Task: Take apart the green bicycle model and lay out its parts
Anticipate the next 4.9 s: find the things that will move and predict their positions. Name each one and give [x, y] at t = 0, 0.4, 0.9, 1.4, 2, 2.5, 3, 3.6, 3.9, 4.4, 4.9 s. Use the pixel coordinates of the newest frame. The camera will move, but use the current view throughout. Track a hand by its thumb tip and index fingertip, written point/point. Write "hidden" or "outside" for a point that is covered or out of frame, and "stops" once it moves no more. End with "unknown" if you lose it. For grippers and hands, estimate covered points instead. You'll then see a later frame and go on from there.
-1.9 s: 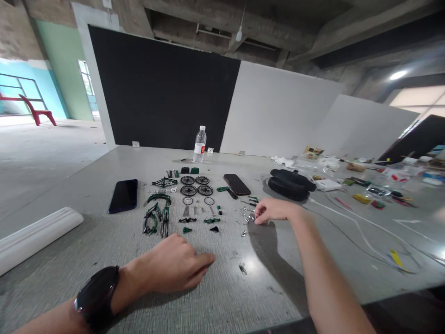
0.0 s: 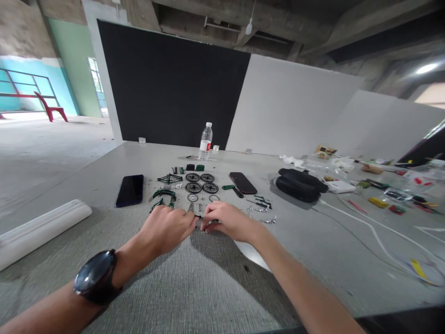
small silver pedal: [250, 233] [250, 233] [250, 233] [250, 233] [250, 232] [246, 229] [221, 223] [209, 224] [210, 222] [206, 226] [207, 226]
left hand: [192, 220]/[183, 226] [190, 228]/[207, 225] [201, 228]/[207, 224] [202, 232]/[196, 231] [201, 233]/[197, 232] [201, 234]/[199, 232] [199, 232]/[197, 230] [197, 232]/[200, 225] [197, 233]/[197, 229] [193, 231]/[189, 238] [196, 233]/[191, 239]
right hand: [207, 229]/[202, 233] [221, 204]/[219, 205] [223, 201]/[221, 203] [231, 204]/[232, 205] [250, 236]/[253, 240] [250, 228]/[246, 232] [228, 218]/[222, 226] [213, 223]/[207, 226] [212, 221]/[211, 223] [206, 226]/[207, 227] [209, 228]/[207, 224]

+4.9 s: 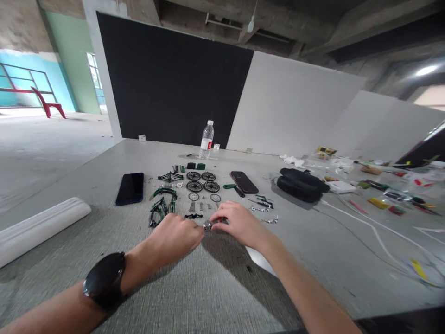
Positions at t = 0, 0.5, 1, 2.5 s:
left hand: [198, 233]/[192, 238] [197, 233]/[192, 238] [196, 233]/[193, 237] [207, 236]/[197, 244]
right hand: [211, 227]/[209, 223] [209, 227]/[207, 225] [209, 227]/[206, 225] [238, 186]/[237, 183]

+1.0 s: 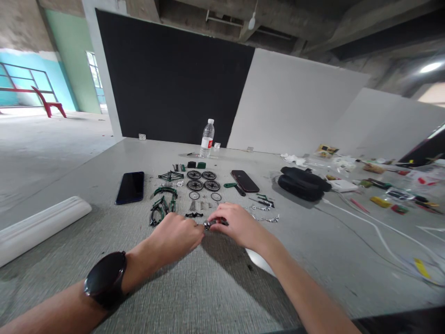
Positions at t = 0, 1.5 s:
left hand: [197, 232]/[194, 236] [208, 235]/[198, 243]
right hand: [210, 226]/[206, 224] [239, 185]/[237, 182]

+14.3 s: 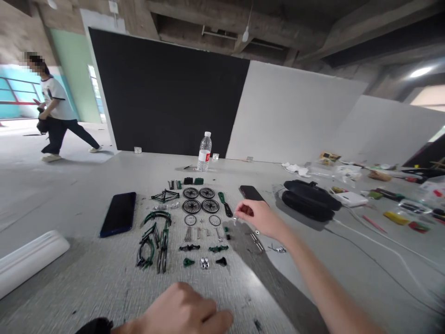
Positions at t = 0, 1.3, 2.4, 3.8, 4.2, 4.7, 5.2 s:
silver model handlebar: [236, 220] [215, 215] [242, 226] [233, 222] stops
left hand: outside/[221, 326] [211, 214]/[211, 214] outside outside/[271, 332] outside outside outside
right hand: [237, 212]/[238, 216] [221, 216]/[215, 214] [245, 231]/[241, 226] [239, 220]/[237, 222] [254, 243]/[251, 235] [249, 241]/[249, 241] [224, 209]/[218, 197]

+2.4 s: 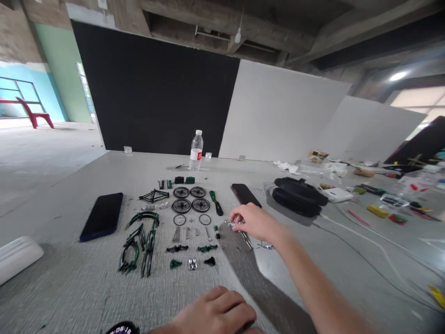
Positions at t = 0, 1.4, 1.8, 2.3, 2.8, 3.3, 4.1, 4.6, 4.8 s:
green and black screwdriver: [216, 202] [216, 202] [216, 202] [216, 202] [215, 203] [233, 207] [237, 214] stops
silver model handlebar: [232, 224] [223, 220] [224, 220] [224, 220] [224, 220] [224, 220] [212, 190] stops
left hand: outside/[261, 332] outside/[258, 331] outside/[257, 333] outside/[258, 333] outside/[259, 333] outside outside/[255, 322] outside/[257, 326] outside/[257, 333]
right hand: [236, 228]/[232, 224] [229, 218]/[227, 220] [243, 240]/[241, 233] [239, 239]/[239, 238] [214, 208]/[209, 195] [233, 213]/[225, 202] [214, 189]/[212, 192] [221, 188]/[218, 190] [227, 207]/[226, 209]

